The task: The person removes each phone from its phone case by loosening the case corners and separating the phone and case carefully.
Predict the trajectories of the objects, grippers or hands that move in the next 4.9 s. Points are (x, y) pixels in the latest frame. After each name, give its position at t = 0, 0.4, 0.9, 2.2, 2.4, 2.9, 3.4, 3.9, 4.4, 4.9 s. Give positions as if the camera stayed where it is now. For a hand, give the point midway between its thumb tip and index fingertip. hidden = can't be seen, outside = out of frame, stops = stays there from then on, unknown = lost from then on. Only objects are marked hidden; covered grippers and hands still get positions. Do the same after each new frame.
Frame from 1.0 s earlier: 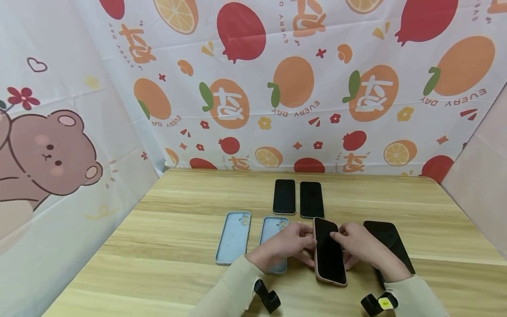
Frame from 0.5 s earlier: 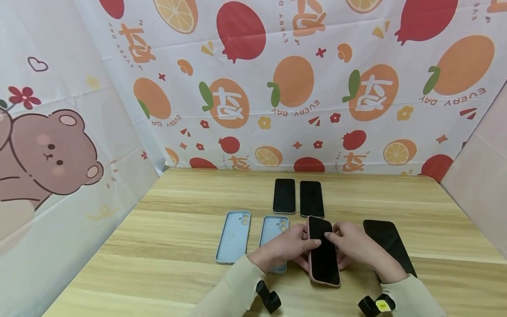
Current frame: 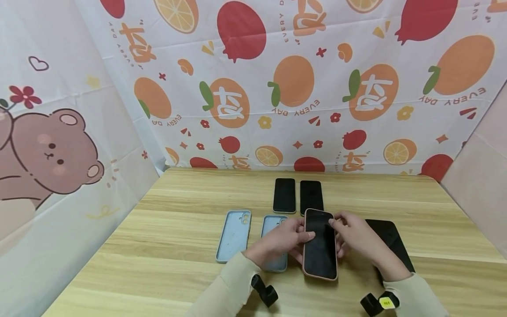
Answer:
black-screened smartphone with blue edge: (320, 244) (319, 245) (316, 244) (309, 238) (305, 232) stops
pink phone case: (320, 245) (318, 246) (316, 245) (309, 239) (305, 233) stops
left hand: (305, 234) (303, 232) (303, 230) (295, 226) (289, 224) (286, 220) (287, 223) stops
right hand: (316, 222) (317, 216) (316, 213) (308, 212) (303, 224) (302, 241) (304, 246) stops

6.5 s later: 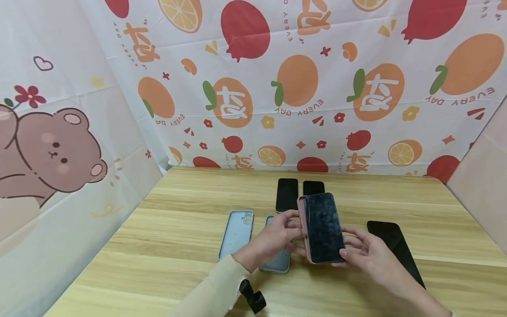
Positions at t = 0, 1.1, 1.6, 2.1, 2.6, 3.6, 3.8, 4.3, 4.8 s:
black-screened smartphone with blue edge: (324, 227) (348, 208) (348, 200) stops
pink phone case: (307, 232) (317, 246) (319, 254) (317, 254) (316, 257) (323, 261) stops
left hand: (295, 224) (295, 234) (294, 237) (296, 240) (295, 243) (311, 228) (319, 229) (348, 240) (363, 248)
right hand: (326, 237) (349, 215) (347, 205) (344, 204) (349, 203) (382, 209) (389, 214) (394, 232) (387, 237)

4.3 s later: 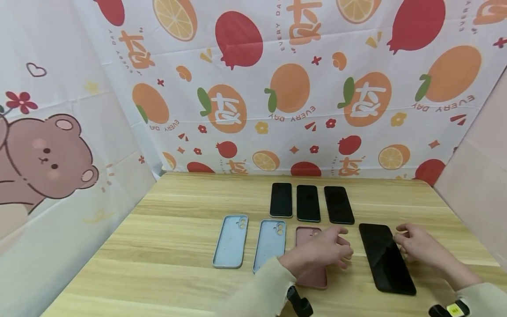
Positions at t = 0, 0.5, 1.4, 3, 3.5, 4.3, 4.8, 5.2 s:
large black smartphone: (387, 258) (387, 258) (381, 260) (348, 261) (346, 259) (345, 253) (346, 256) (340, 248)
black phone case: (387, 259) (387, 259) (381, 261) (348, 262) (346, 260) (345, 254) (346, 257) (340, 249)
left hand: (340, 242) (355, 249) (360, 251) (332, 242) (330, 240) (327, 236) (327, 238) (319, 231)
right hand: (384, 233) (378, 239) (369, 244) unknown

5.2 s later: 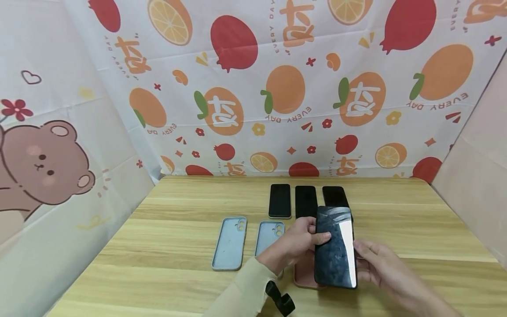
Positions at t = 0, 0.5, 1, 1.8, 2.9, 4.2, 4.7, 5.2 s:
large black smartphone: (335, 247) (333, 244) (336, 245) (338, 246) (349, 248) (371, 227) (375, 219) (375, 215)
black phone case: (335, 247) (333, 244) (336, 247) (336, 249) (329, 253) (341, 245) (349, 254) (353, 259)
left hand: (317, 231) (314, 228) (316, 230) (319, 232) (322, 234) (317, 231) (323, 236) (326, 238)
right hand: (334, 245) (337, 264) (340, 265) (341, 265) (350, 257) (377, 239) (379, 226) (377, 221)

